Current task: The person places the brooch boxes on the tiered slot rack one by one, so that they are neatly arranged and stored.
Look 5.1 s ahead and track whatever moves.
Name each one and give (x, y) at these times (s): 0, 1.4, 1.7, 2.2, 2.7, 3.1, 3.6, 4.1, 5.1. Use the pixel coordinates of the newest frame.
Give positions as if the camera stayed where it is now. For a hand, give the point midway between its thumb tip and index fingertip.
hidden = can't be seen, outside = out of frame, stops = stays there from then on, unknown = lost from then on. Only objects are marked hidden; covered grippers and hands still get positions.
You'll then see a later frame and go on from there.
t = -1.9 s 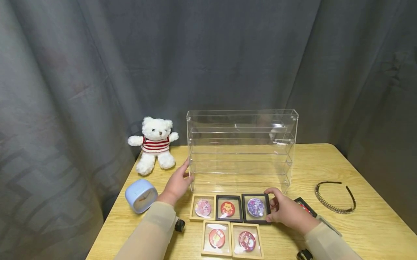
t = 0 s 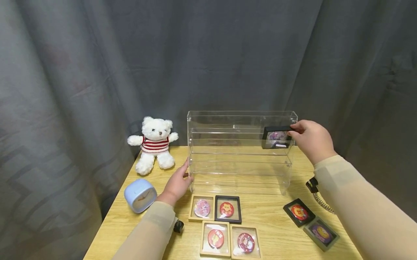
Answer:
wooden box with dark red brooch: (246, 243) (246, 243) (248, 243) (252, 240) (258, 194) (255, 151) (255, 127) (254, 128) (252, 137)
right hand: (295, 132) (255, 240) (257, 244) (259, 236) (268, 191) (268, 147) (268, 120) (266, 122) (264, 129)

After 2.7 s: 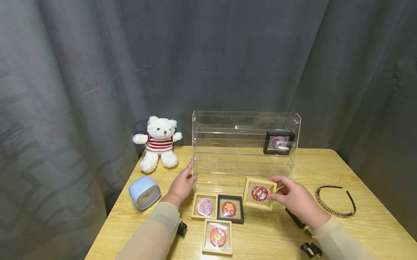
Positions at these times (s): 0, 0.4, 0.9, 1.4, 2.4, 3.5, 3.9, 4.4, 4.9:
wooden box with dark red brooch: (260, 194) (258, 151) (258, 127) (258, 129) (255, 137) (254, 144) stops
right hand: (270, 190) (271, 147) (272, 121) (269, 123) (267, 130) (267, 135) (255, 149) (231, 213) (236, 225)

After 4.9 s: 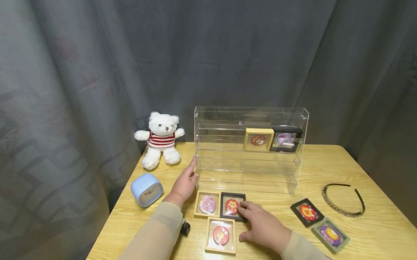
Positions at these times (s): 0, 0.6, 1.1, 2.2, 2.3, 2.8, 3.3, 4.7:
black box with red and gold brooch: (233, 207) (233, 207) (233, 206) (235, 181) (235, 169) (235, 125) (236, 122) (232, 129)
right hand: (240, 225) (248, 216) (244, 203) (247, 177) (247, 165) (249, 122) (251, 119) (245, 125)

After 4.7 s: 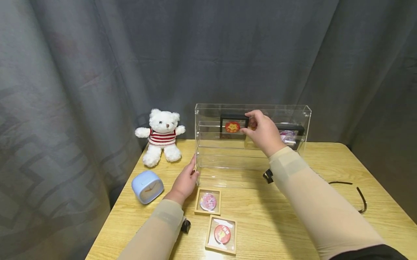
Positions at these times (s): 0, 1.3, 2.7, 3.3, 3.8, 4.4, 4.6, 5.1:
black box with red and gold brooch: (233, 126) (232, 134) stops
wooden box with orange-red brooch: (222, 234) (222, 234) (222, 234) (222, 234) (225, 230) (272, 151) (289, 138) (290, 143)
right hand: (246, 122) (244, 129) (232, 203) (233, 238) (234, 226) (286, 152) (303, 139) (306, 143)

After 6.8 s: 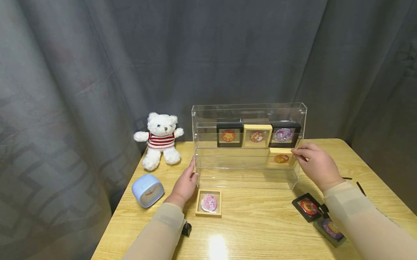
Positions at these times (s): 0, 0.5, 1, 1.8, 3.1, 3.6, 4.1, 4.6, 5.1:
wooden box with pink brooch: (208, 203) (208, 203) (208, 203) (209, 202) (232, 165) (251, 144) (260, 143) (257, 148) (257, 153)
right hand: (299, 156) (283, 155) (230, 189) (218, 204) (244, 163) (264, 143) (273, 141) (271, 147) (271, 150)

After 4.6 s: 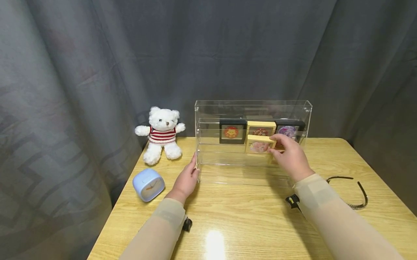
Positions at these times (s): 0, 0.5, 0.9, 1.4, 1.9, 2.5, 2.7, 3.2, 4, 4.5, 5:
wooden box with pink brooch: (260, 145) (259, 150) (257, 154) stops
black box with red and yellow brooch: (310, 204) (310, 204) (310, 204) (310, 204) (310, 204) (310, 204) (309, 203) (307, 201) (298, 198) (289, 180) (285, 167)
right hand: (274, 144) (274, 148) (276, 150) (278, 150) (297, 162) (316, 202) (314, 207) (312, 203) (309, 199) (302, 179) (298, 166)

